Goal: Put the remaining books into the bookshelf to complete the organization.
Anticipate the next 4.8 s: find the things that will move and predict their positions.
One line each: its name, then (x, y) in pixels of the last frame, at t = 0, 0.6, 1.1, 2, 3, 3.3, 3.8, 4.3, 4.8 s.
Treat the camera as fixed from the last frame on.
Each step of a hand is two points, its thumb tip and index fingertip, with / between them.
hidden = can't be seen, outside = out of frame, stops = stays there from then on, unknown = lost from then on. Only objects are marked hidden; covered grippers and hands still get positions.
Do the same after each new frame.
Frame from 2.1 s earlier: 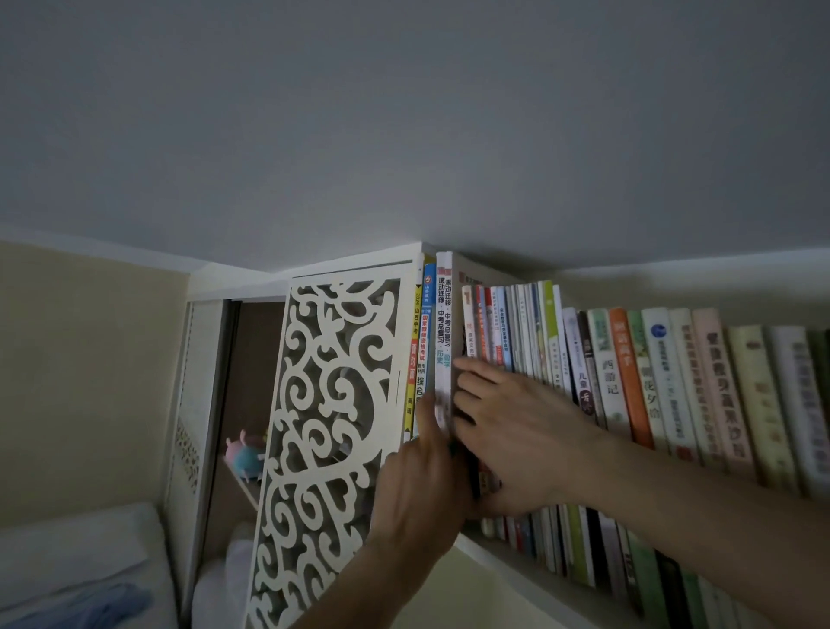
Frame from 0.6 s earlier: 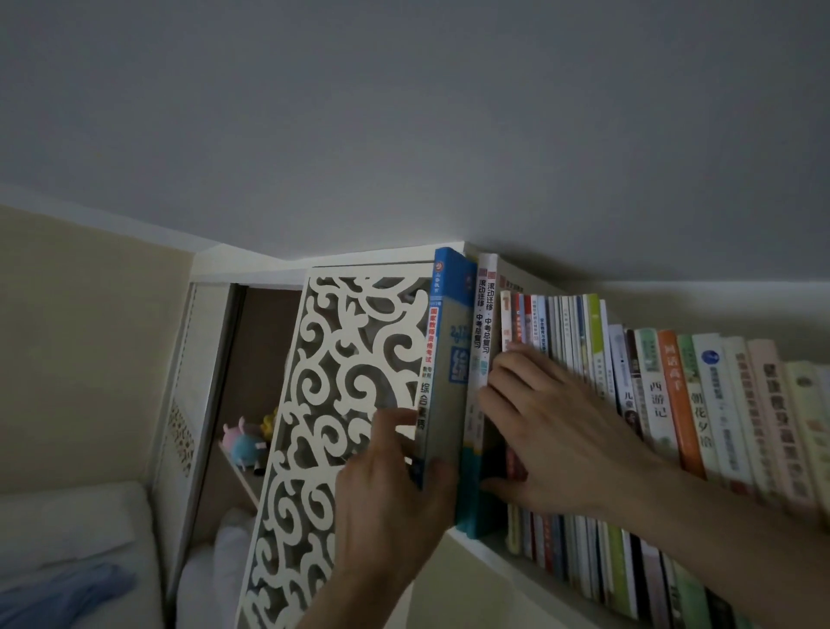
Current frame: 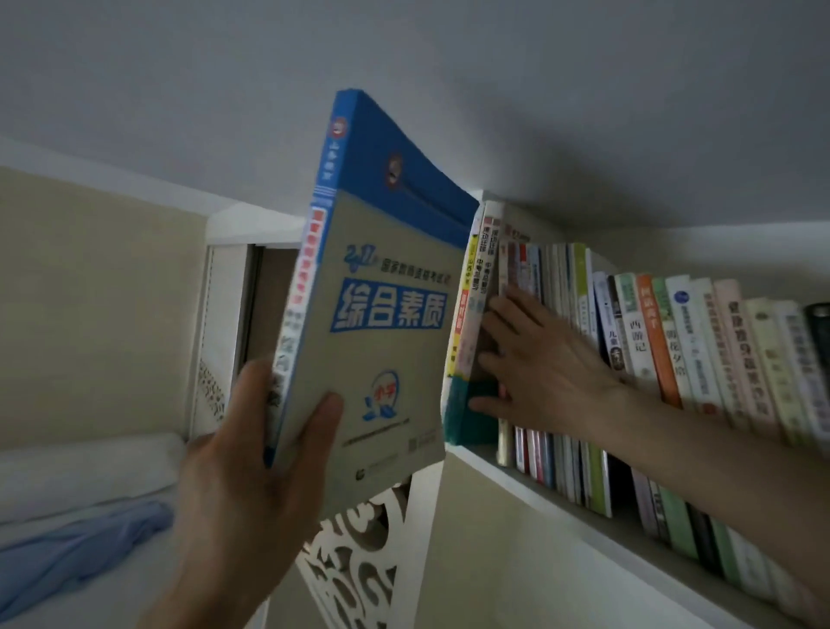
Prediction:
blue and cream exam textbook: (376, 305) (436, 345) (421, 363) (496, 317) (505, 296) (500, 267) (492, 330) stops
left hand: (349, 391)/(314, 387) (397, 421)/(388, 388) (369, 402)/(361, 365) (507, 376)/(483, 352) (513, 379)/(492, 345) (492, 374)/(486, 320) (504, 388)/(492, 344) (637, 462)/(590, 369) outside
right hand: (471, 403)/(498, 367) (507, 396)/(520, 347) (515, 389)/(546, 358) (519, 392)/(542, 355) (504, 367)/(513, 331) (494, 361)/(495, 301) (482, 357)/(488, 298) outside outside

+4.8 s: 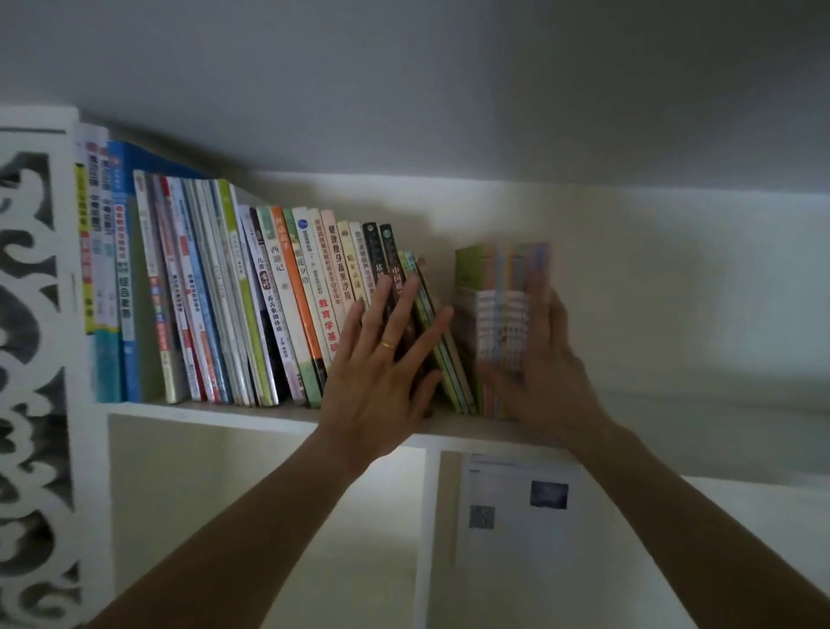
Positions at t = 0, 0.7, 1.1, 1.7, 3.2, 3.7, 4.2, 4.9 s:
bunch of thin books with woodpecker cover: hidden outside outside outside outside outside outside (202, 594)
set of small colorful thin books: (506, 324) (477, 362) stops
left hand: (439, 368)/(440, 309) (368, 476)/(366, 412) outside/(238, 616) outside outside outside outside outside/(151, 628)
right hand: (474, 360)/(536, 271) (417, 479)/(431, 393) outside outside outside outside outside outside/(238, 574)

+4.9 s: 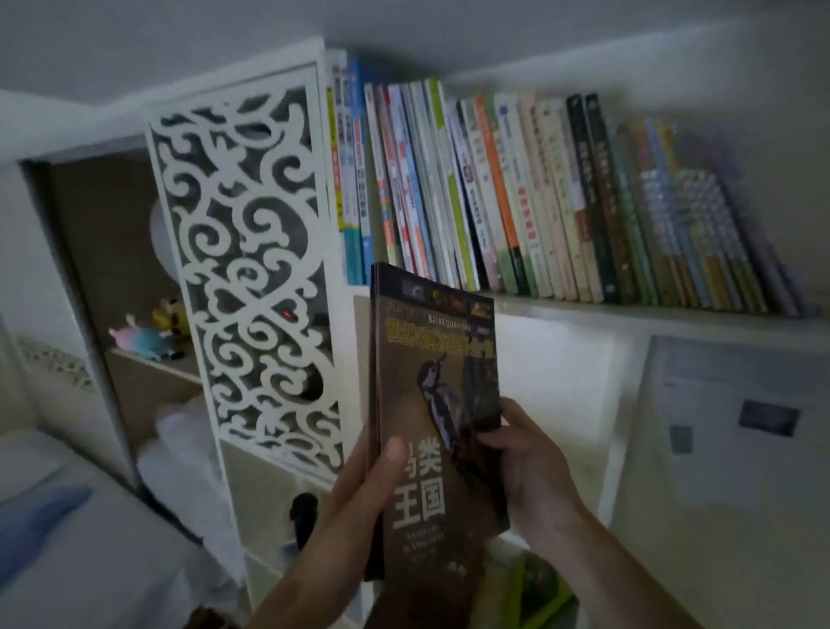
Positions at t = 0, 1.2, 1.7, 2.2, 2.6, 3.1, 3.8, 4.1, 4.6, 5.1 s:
bunch of thin books with woodpecker cover: (434, 421) (491, 272) (552, 216) (566, 212) (582, 202) (607, 182) (595, 199) (597, 202) (602, 191) (582, 192)
set of small colorful thin books: (694, 218) (694, 218) (664, 213) (654, 211) (682, 197) (763, 176) (726, 187) (733, 180) (728, 168) (687, 154)
left hand: (425, 457)/(422, 419) (522, 312)/(491, 246) (588, 240)/(560, 188) (599, 240)/(578, 187) (615, 243)/(604, 182) (654, 214)/(625, 180) (674, 239)/(628, 270) (670, 246)/(630, 273) (661, 220)/(638, 213) (638, 221)/(606, 211)
right hand: (474, 443)/(463, 410) (593, 248)/(609, 213) (633, 247)/(724, 143) (624, 266)/(728, 135) (637, 235)/(751, 132) (715, 213)/outside (680, 240)/(816, 126) (680, 234)/(818, 122) (672, 222)/(812, 119) (624, 211)/(753, 121)

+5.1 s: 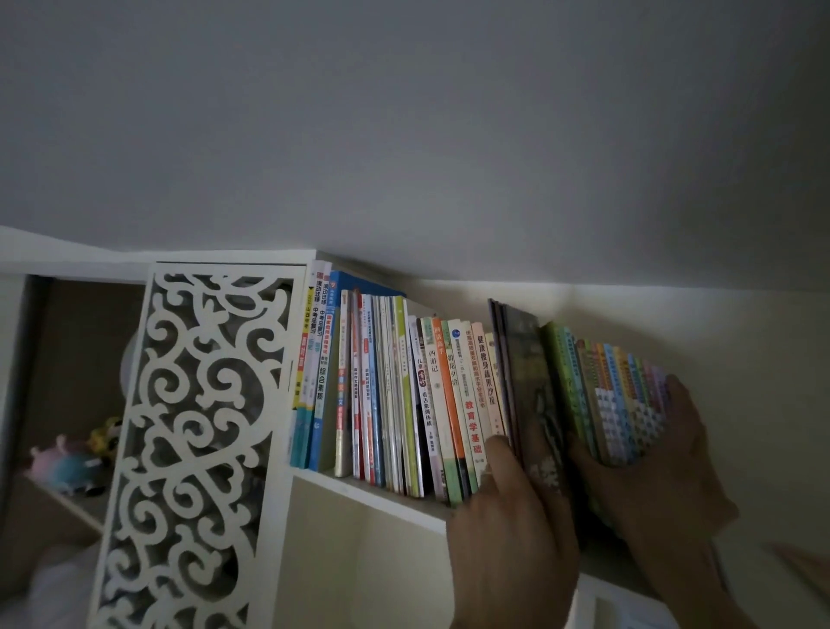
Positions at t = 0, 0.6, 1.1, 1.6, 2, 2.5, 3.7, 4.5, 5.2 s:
bunch of thin books with woodpecker cover: (529, 409) (407, 459) (328, 462) (327, 453) (349, 446) (380, 450) (423, 380) (414, 361) (415, 404)
set of small colorful thin books: (612, 409) (595, 421) (637, 467) stops
group of paperbacks with pale, orange and black spines: (456, 402) (456, 402) (456, 402) (456, 402) (484, 427) (519, 423) (519, 422) (497, 421) (491, 420)
left hand: (567, 478)/(539, 456) (440, 498)/(401, 417) (324, 506)/(306, 446) (315, 504)/(306, 457) (342, 487)/(328, 424) (366, 485)/(360, 437) (435, 428)/(407, 431) (433, 451)/(417, 381) (388, 561)/(403, 502)
right hand: (566, 441)/(670, 381) (563, 434)/(653, 390) (398, 442)/(466, 361) (402, 428)/(442, 353) (403, 422)/(449, 340) (443, 416)/(467, 343) (447, 413)/(464, 356) (428, 388)/(440, 350) (469, 584)/(473, 520)

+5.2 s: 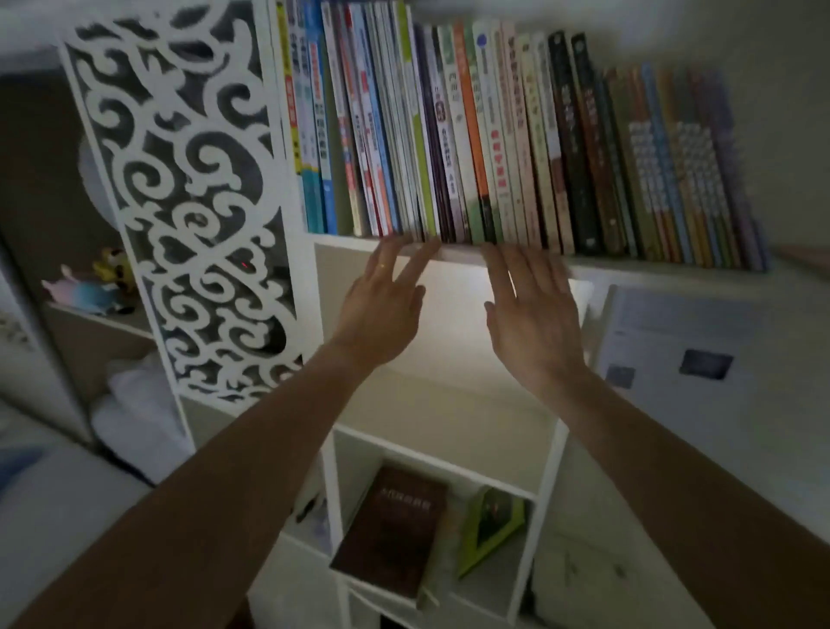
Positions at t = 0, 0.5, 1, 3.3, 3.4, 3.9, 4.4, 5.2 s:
brown Chinese textbook: (392, 529) (392, 529) (392, 525) hidden hidden hidden outside outside
thin animal books with green ladybug and reptile covers: (492, 525) (492, 525) (492, 525) hidden hidden hidden (679, 590) outside
left hand: (421, 290)/(429, 240) (392, 406)/(394, 380) (350, 553)/(333, 558) unknown
right hand: (495, 296)/(499, 243) (449, 410)/(457, 384) (409, 552)/(426, 560) unknown

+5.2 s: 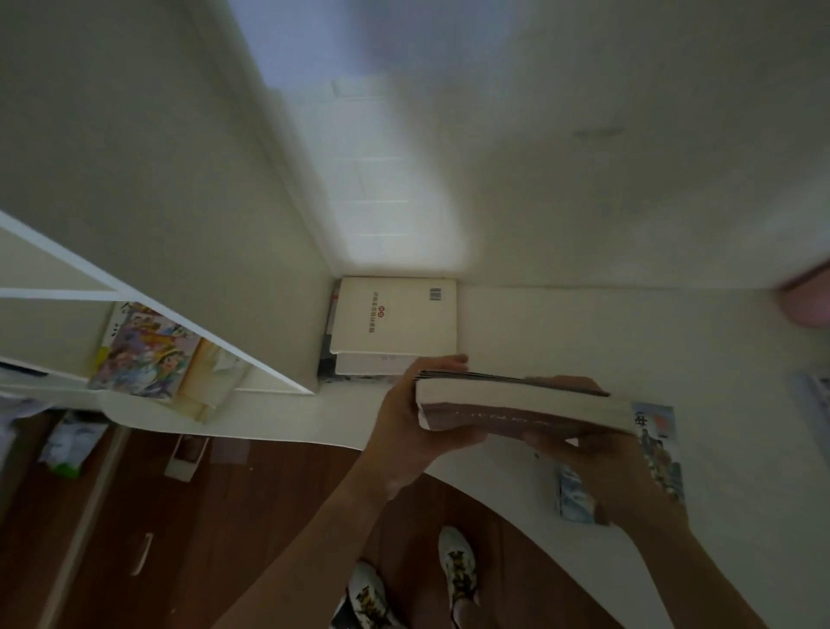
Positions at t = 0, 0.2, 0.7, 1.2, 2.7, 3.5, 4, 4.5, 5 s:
brown Chinese textbook: (519, 411) (527, 446) (538, 406) (571, 420) (485, 423) hidden hidden hidden hidden
thin animal books with green ladybug and reptile covers: (512, 379) (516, 418) (513, 328) (515, 411) outside hidden hidden hidden hidden
left hand: (470, 428)/(449, 371) (475, 435)/(458, 402) (554, 419)/(511, 371) (548, 407)/(553, 377) (323, 361)/(290, 246) unknown
right hand: (531, 445)/(543, 418) (530, 419)/(537, 413) (535, 434)/(520, 386) (559, 406)/(515, 372) (694, 279)/(666, 187) unknown

